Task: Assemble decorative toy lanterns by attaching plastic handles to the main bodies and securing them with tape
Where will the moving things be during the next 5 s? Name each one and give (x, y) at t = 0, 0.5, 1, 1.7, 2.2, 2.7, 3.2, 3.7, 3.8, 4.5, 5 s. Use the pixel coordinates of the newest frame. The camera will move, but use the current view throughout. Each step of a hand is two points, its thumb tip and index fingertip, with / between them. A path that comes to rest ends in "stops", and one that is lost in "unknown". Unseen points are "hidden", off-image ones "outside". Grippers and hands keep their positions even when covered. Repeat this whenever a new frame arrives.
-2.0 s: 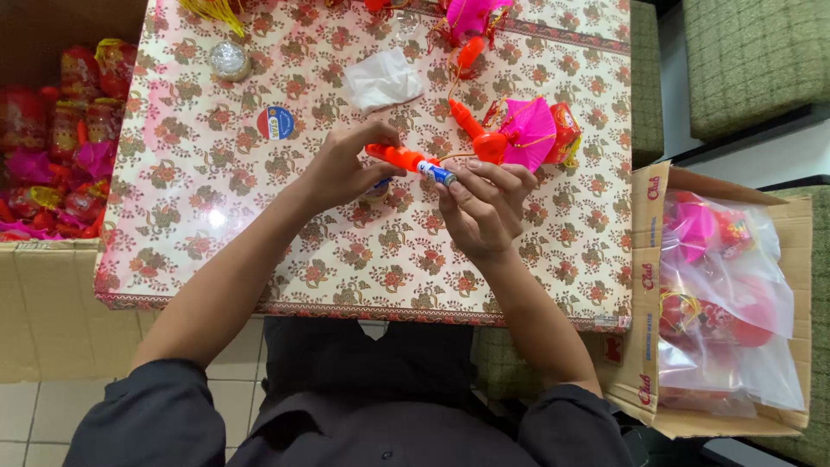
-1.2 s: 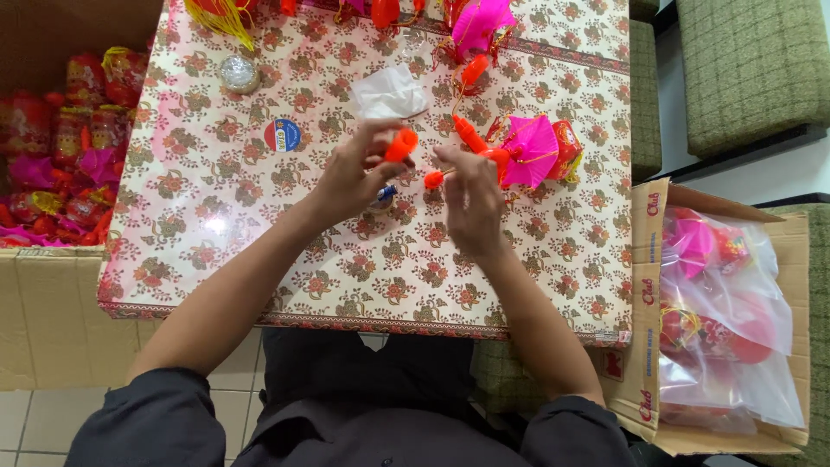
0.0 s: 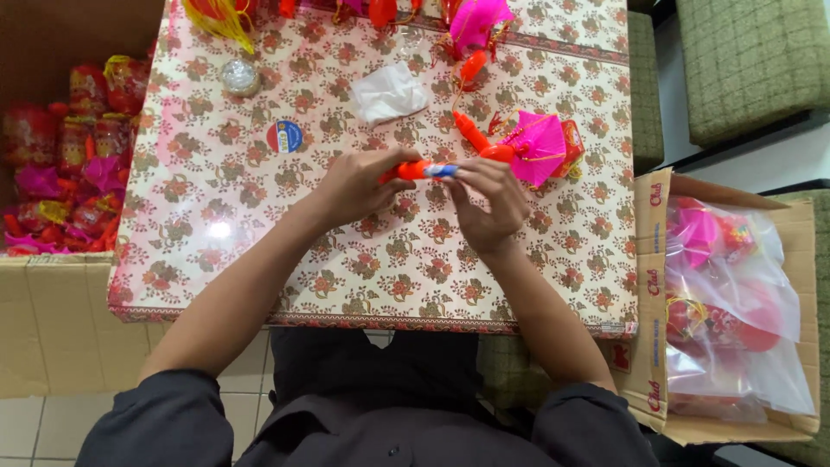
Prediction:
orange handle cap: (435, 175) (435, 175) (444, 161) (442, 170) (443, 172) (440, 178) (446, 172) (450, 169) (451, 169) (444, 170) (442, 169)
blue and white battery: (440, 170) (425, 158) (429, 155) hidden hidden hidden hidden hidden hidden hidden hidden
left hand: (411, 186)/(416, 163) (408, 178)/(417, 153) (407, 172)/(412, 148) (408, 175)/(416, 158) (402, 164)/(406, 161) (409, 187)/(407, 170) (396, 158)/(396, 156) (400, 161)/(407, 136) (401, 164)/(407, 123) (405, 173)/(390, 158) (350, 112)/(390, 133)
right hand: (442, 178)/(456, 177) (454, 164)/(439, 152) (439, 171)/(442, 160) (436, 177)/(438, 173) (438, 183)/(444, 176) (437, 182)/(441, 171) (442, 182)/(448, 177) (448, 171)/(456, 166) (449, 168)/(457, 165) (439, 177)/(447, 176) (437, 178)/(445, 175)

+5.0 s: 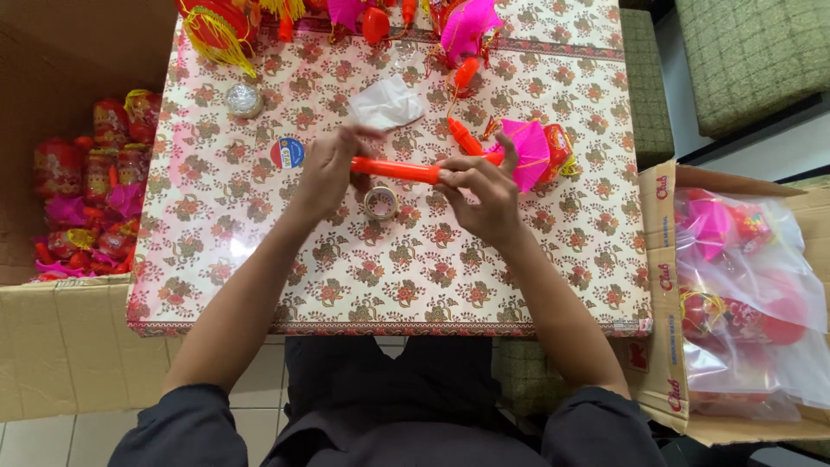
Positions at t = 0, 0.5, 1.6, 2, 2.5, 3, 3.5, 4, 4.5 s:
orange plastic handle tube: (393, 170) (400, 173) (405, 182) (403, 179) (395, 165) (372, 142) (369, 133) (371, 132) (374, 148)
red toy lantern with pink top: (534, 153) (534, 153) (534, 153) (534, 153) (531, 167) (517, 135) (475, 143) (475, 145) (483, 144)
orange handle cap: (436, 174) (438, 177) (436, 183) (433, 174) (422, 158) (393, 105) (383, 106) (387, 105) (394, 120)
left hand: (344, 125)/(386, 143) (402, 176)/(396, 162) (402, 185)/(394, 186) (400, 186)/(404, 184) (381, 174)/(391, 177) (361, 140)/(388, 133) (357, 138)/(382, 144) (360, 137)/(385, 144) (367, 152)/(388, 153)
right hand: (433, 183)/(440, 179) (433, 183)/(445, 181) (434, 180)/(442, 178) (425, 200)/(431, 165) (529, 204)/(545, 118) (527, 146)/(512, 143) (518, 149)/(469, 132) (514, 151)/(463, 133) (509, 141)/(455, 120)

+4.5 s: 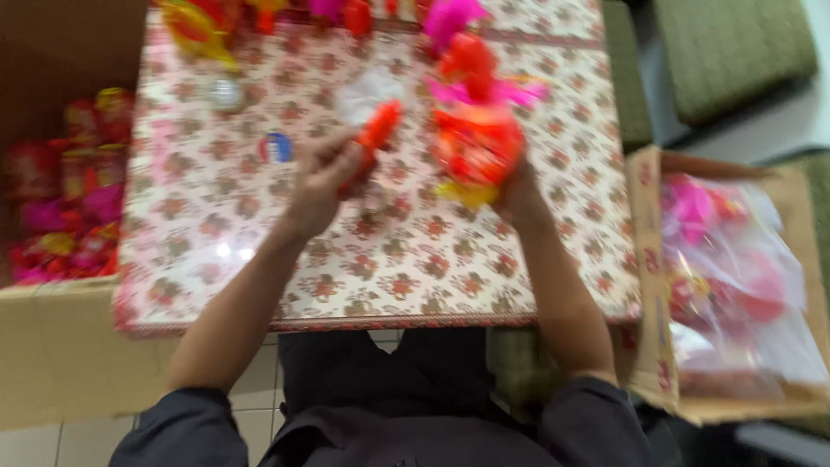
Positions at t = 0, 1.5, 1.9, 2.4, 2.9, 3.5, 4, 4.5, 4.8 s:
orange plastic handle tube: (368, 143) (375, 146) (357, 144) (389, 170) (397, 172) (396, 172) (392, 171) (398, 178) (404, 194)
red toy lantern with pink top: (477, 136) (490, 129) (487, 135) (503, 142) (502, 141) (507, 141) (500, 146) (501, 132) (501, 132)
orange handle cap: (388, 114) (395, 132) (381, 132) (422, 169) (428, 164) (426, 164) (421, 164) (425, 173) (429, 194)
left hand: (361, 146)/(382, 147) (383, 158)/(384, 157) (371, 160)/(360, 149) (395, 186)/(387, 168) (393, 186)/(398, 173) (396, 187)/(396, 166) (405, 187)/(392, 168) (401, 187)/(400, 172) (405, 203)/(400, 192)
right hand: (502, 132)/(447, 114) (469, 148)/(490, 115) (463, 159)/(504, 113) (495, 158)/(528, 119) (506, 150)/(530, 112) (508, 146)/(532, 114) (513, 144)/(523, 117) (525, 123)/(542, 90) (465, 171)/(450, 155)

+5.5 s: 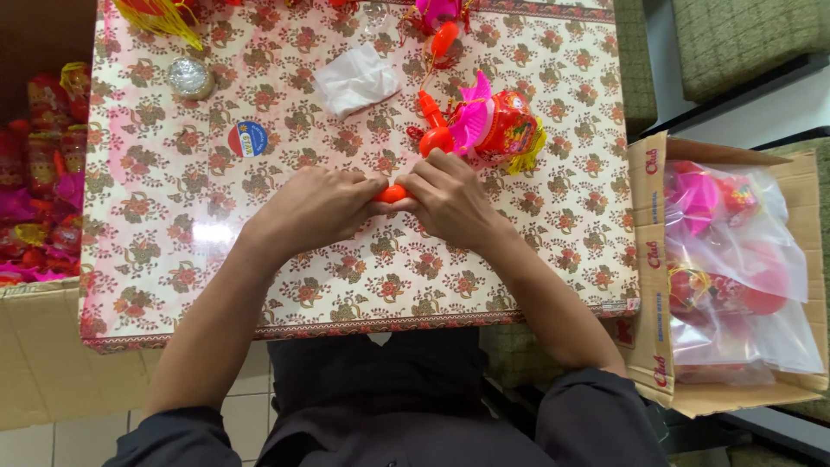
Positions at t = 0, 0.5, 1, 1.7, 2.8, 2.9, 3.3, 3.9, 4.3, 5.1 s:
orange plastic handle tube: (386, 195) (388, 172) (379, 184) (374, 173) (378, 172) (380, 171) (380, 168) (384, 173) (380, 182) (371, 157)
left hand: (384, 205)/(379, 192) (377, 180)/(385, 161) (377, 197)/(376, 174) (377, 186)/(376, 164) (367, 146)/(352, 184) (375, 151)/(369, 166) (378, 174)/(368, 161) (386, 184)/(376, 163) (370, 149)/(372, 187) (377, 170)/(386, 139)
right hand: (390, 205)/(397, 184) (409, 181)/(416, 155) (400, 194)/(405, 168) (401, 186)/(411, 160) (408, 184)/(419, 156) (409, 179)/(420, 155) (411, 181)/(422, 155) (413, 178)/(424, 153) (411, 185)/(418, 164) (411, 185)/(414, 169)

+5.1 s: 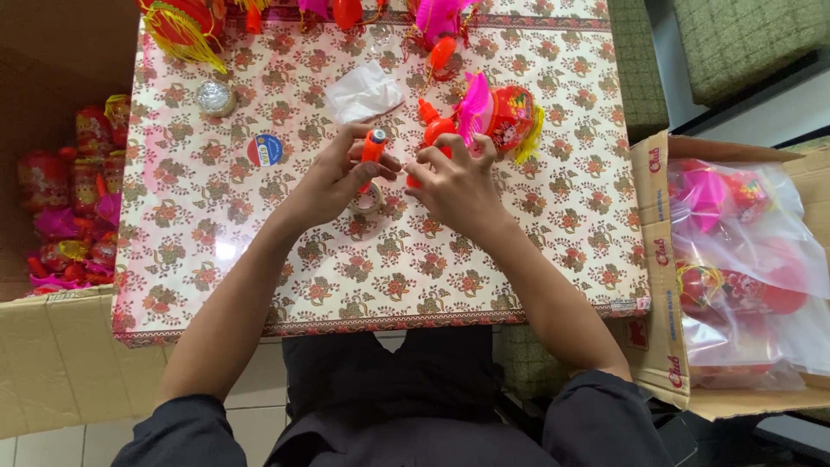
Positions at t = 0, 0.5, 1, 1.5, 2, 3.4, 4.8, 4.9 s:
orange plastic handle tube: (371, 156) (384, 172) (335, 124) (346, 136) (359, 144) (309, 128) (359, 180) (359, 180)
orange handle cap: (414, 180) (400, 186) hidden hidden hidden hidden (394, 174) (395, 174)
blue and white battery: (377, 136) (409, 170) (365, 197) (367, 196) (364, 189) stops
left hand: (377, 167)/(384, 138) (389, 185)/(399, 163) (346, 132)/(345, 112) (359, 154)/(354, 122) (356, 162)/(383, 164) (325, 131)/(309, 119) (366, 188)/(371, 169) (367, 191)/(370, 170)
right hand: (413, 185)/(415, 169) (402, 178)/(405, 163) (375, 198)/(378, 183) (383, 191)/(390, 190) (403, 180)/(387, 177) (384, 194)/(384, 181) (397, 181)/(395, 170) (398, 181)/(397, 173)

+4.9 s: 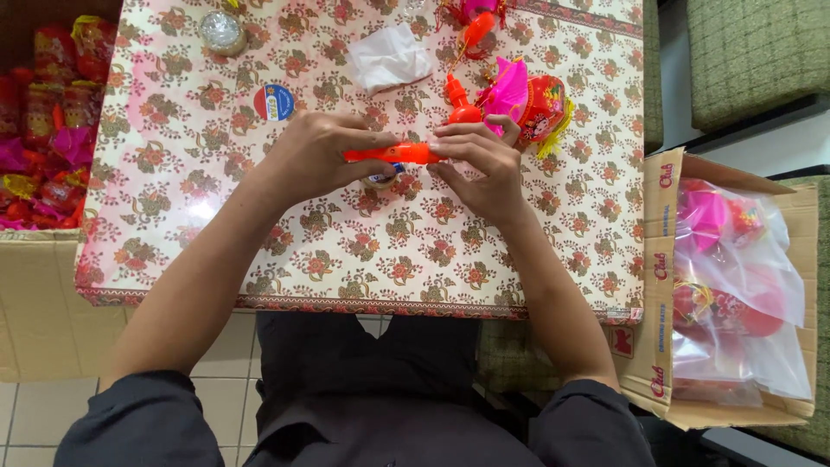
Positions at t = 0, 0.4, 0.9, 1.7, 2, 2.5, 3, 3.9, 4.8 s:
orange plastic handle tube: (384, 153) (392, 153) (391, 148) (394, 155) (390, 145) (398, 139) (396, 144) (403, 140) (406, 100)
orange handle cap: (424, 153) (426, 155) (431, 153) (430, 155) (437, 156) (442, 147) (448, 151) (447, 144) (448, 86)
left hand: (389, 167)/(395, 145) (392, 156)/(398, 142) (367, 112)/(389, 104) (378, 128)/(397, 117) (401, 153)/(397, 100) (383, 107)/(372, 152) (402, 167)/(383, 114) (397, 142)/(395, 125) (377, 112)/(392, 92)
right hand: (427, 161)/(430, 152) (427, 163)/(431, 154) (432, 159)/(436, 157) (430, 164)/(432, 157) (436, 163)/(441, 150) (438, 157)/(444, 149) (449, 154)/(454, 142) (444, 154)/(451, 142) (518, 135)/(537, 80)

